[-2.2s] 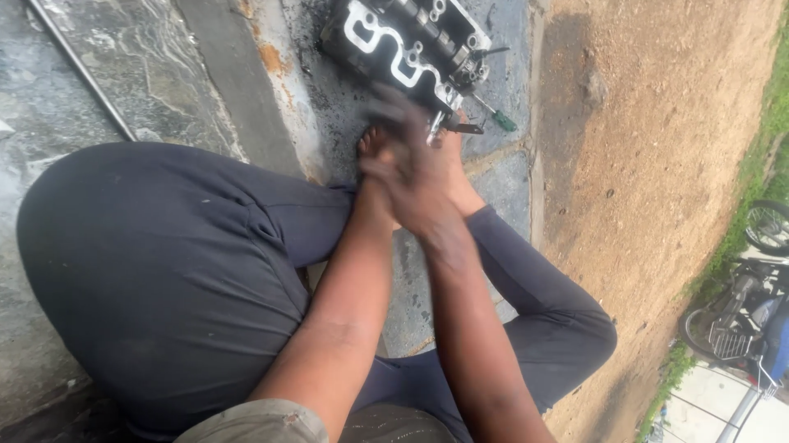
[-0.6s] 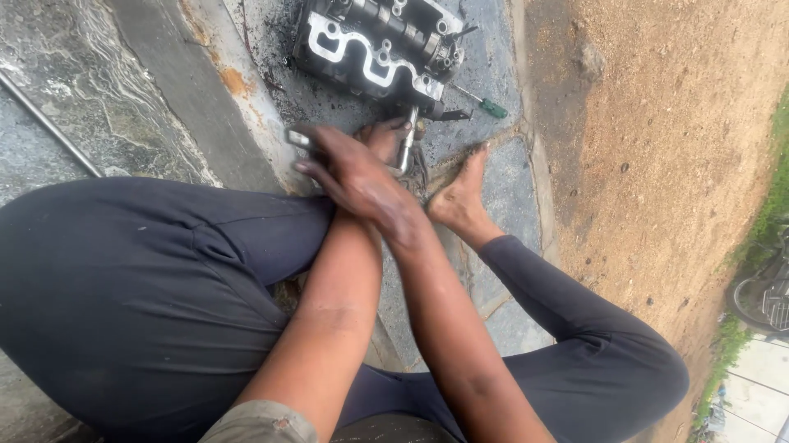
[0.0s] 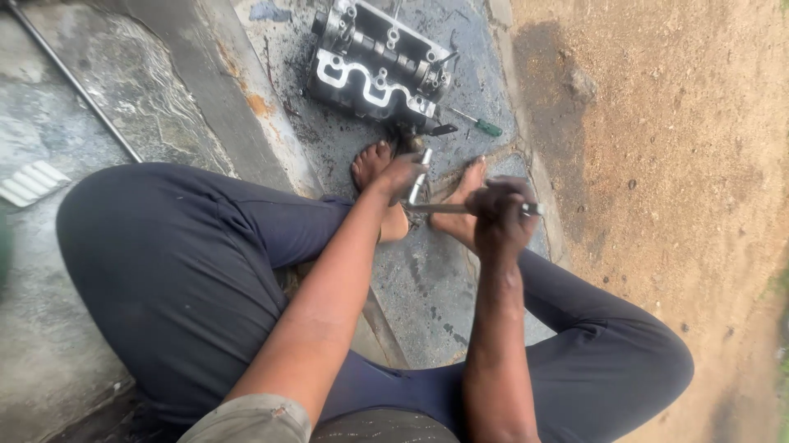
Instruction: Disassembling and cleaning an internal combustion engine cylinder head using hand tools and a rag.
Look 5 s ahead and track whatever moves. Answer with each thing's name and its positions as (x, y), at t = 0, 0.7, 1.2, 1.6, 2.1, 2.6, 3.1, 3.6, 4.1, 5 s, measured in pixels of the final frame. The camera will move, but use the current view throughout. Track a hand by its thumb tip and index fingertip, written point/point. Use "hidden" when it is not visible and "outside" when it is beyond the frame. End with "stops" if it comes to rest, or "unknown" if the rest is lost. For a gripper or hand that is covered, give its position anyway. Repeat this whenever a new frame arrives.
metal engine cylinder head: (380, 66) (380, 66) (380, 66) (380, 66) (380, 66) (359, 60) (399, 107) (374, 132) (413, 87) (434, 108)
L-shaped chrome socket wrench: (454, 208) outside (621, 338) (447, 260) (391, 263) stops
left hand: (428, 171)/(431, 162) (374, 285)/(386, 240) (366, 205)/(345, 155) (313, 40)/outside (337, 51)/(281, 4) (333, 50)/(278, 19) (330, 80)/(331, 106) (317, 106)/(327, 130) (345, 26)/(337, 38) (385, 105)/(347, 37)
right hand: (519, 197)/(490, 185) outside/(618, 425) (506, 235)/(506, 213) (413, 252)/(419, 248) (405, 223)/(423, 213) (407, 148)/(398, 159) (439, 104)/(442, 126) (370, 94)/(383, 94) (322, 88)/(338, 81) (433, 150)/(427, 140)

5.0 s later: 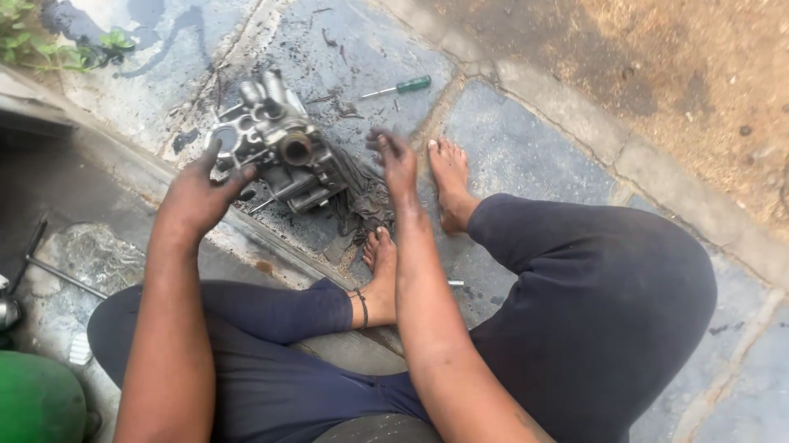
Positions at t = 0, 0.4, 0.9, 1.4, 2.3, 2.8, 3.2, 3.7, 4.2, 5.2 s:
metal engine cylinder head: (281, 145) (274, 135) (287, 127) (299, 128) (289, 123) (290, 126) (271, 117) (260, 125) (290, 124) (266, 132)
dirty grey rag: (364, 199) (352, 188) (442, 115) (351, 110) (393, 81) (363, 131) (324, 110) (311, 91) (356, 127) (369, 113)
left hand: (256, 172)/(214, 145) (231, 176)/(206, 155) (235, 163)/(214, 149) (242, 168)/(220, 146) (233, 168)/(209, 151) (234, 170)/(213, 154) (230, 169)/(212, 156) (225, 170)/(204, 158) (230, 171)/(206, 153) (210, 186)/(195, 185)
right hand: (375, 141)/(372, 133) (342, 218)/(354, 189) (442, 128)/(435, 119) (353, 135)/(340, 125) (402, 93)/(385, 84) (355, 161)/(349, 156) (305, 132)/(309, 127) (288, 109)/(287, 110) (368, 135)/(365, 132) (349, 195)/(339, 162)

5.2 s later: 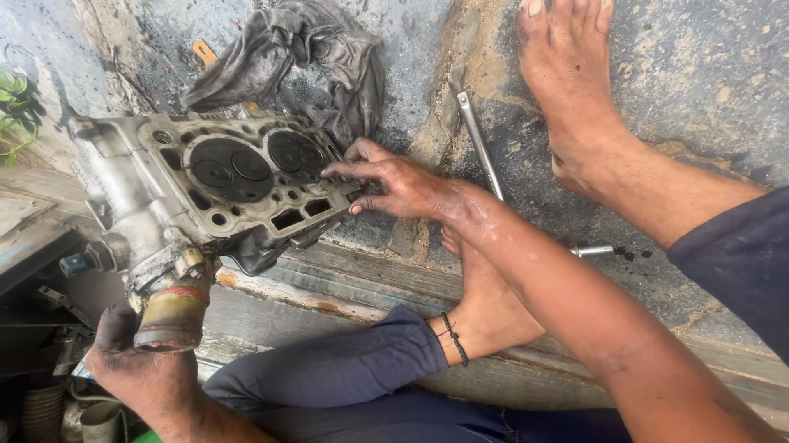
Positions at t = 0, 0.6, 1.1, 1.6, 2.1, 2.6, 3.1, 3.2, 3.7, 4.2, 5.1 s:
metal engine cylinder head: (216, 185) (229, 193) (236, 196) (225, 198) (235, 201) (223, 168) (201, 164) (195, 153) (156, 119) (150, 128) (180, 120)
left hand: (172, 304)/(160, 307) (190, 306)/(167, 304) (196, 299)/(161, 289) (188, 304)/(151, 296) (183, 307)/(155, 295) (111, 232)/(59, 214) (87, 237)/(15, 212) (76, 228)/(7, 210) (62, 203)/outside (52, 216)/outside (65, 187)/outside
right hand: (353, 216)/(323, 176) (327, 298)/(296, 218) (315, 269)/(282, 227) (310, 281)/(263, 208) (363, 231)/(356, 209) (346, 260)/(328, 231) (391, 178)/(377, 160) (430, 106)/(425, 95) (441, 47)/(444, 40) (429, 48)/(432, 48) (448, 51)/(452, 48)

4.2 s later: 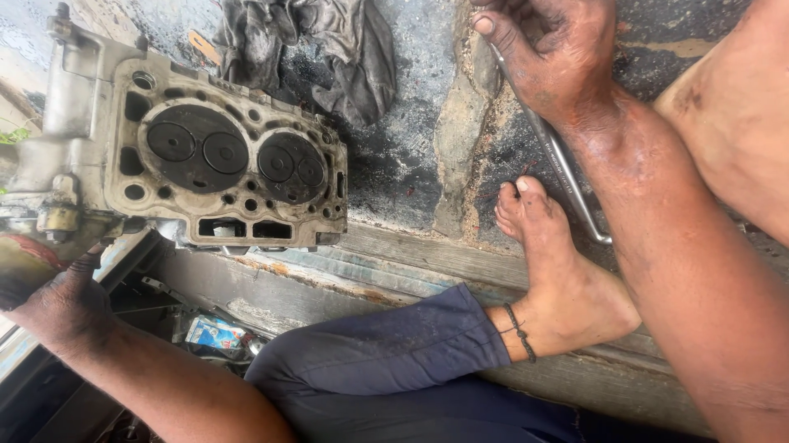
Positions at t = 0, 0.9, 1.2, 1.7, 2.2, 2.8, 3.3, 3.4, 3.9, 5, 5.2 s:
metal engine cylinder head: (187, 150) (206, 143) (201, 149) (201, 155) (203, 158) (179, 133) (180, 130) (188, 140) (202, 107) (233, 80) (229, 83)
dirty grey rag: (323, 47) (323, 47) (323, 47) (323, 47) (323, 47) (323, 47) (323, 47) (323, 47) (270, 44) (264, 6) (356, 60)
left hand: (101, 252)/(28, 238) (90, 235)/outside (92, 236)/outside (97, 237)/outside (106, 242)/(10, 231) (101, 237)/(29, 222) (111, 235)/(62, 221) (115, 235)/(70, 224) (129, 222)/(101, 218) (114, 172)/(93, 145) (121, 175)/(94, 151)
right hand: (482, 17)/(487, 17) (514, 18)/(520, 12) (487, 25)/(494, 19) (479, 34)/(485, 26) (473, 34)/(482, 27) outside (396, 15)/(409, 8) (373, 71)/(360, 43) (293, 57)/(273, 54) (263, 39)/(265, 41) (351, 131)/(353, 138)

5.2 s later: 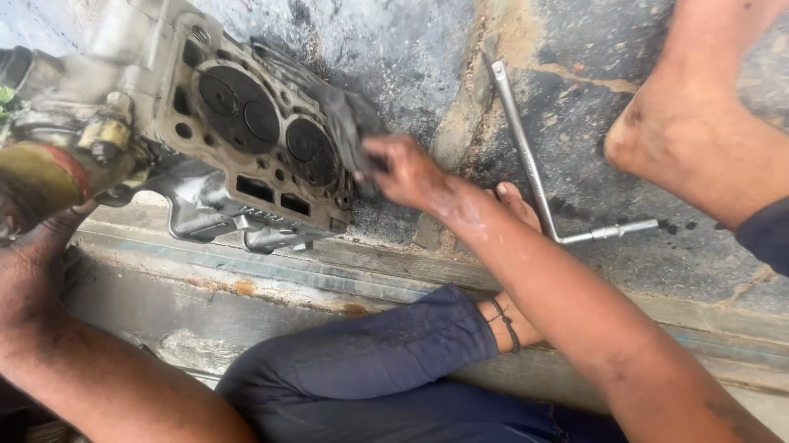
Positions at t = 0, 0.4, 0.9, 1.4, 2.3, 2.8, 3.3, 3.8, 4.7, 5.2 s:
metal engine cylinder head: (197, 129) (216, 181) (232, 185) (192, 218) (166, 249) (143, 197) stops
dirty grey rag: (345, 123) (381, 196) (373, 181) (405, 179) (413, 160) stops
left hand: (86, 204)/(47, 175) (126, 191)/(83, 174) (157, 188)/(123, 186) (108, 190)/(92, 179) (122, 208)/(110, 213) (126, 202)/(114, 206) (106, 215)/(95, 213) (112, 222)/(97, 221) unknown
right hand: (348, 178)/(350, 184) (381, 222)/(379, 196) (374, 227)/(370, 201) (419, 244)/(412, 218) (477, 210)/(481, 188) (496, 223)/(522, 201) (243, 431)/(190, 209) (72, 307)/(30, 286) unknown

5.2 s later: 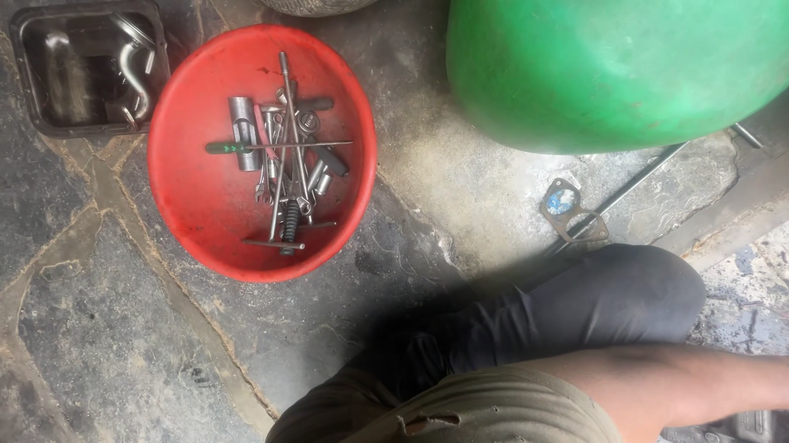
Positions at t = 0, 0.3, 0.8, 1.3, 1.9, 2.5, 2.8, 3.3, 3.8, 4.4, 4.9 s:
dirty grey rag: (572, 363) (572, 363) (572, 363) (593, 430) outside outside outside (651, 438) (669, 409) outside (688, 345)

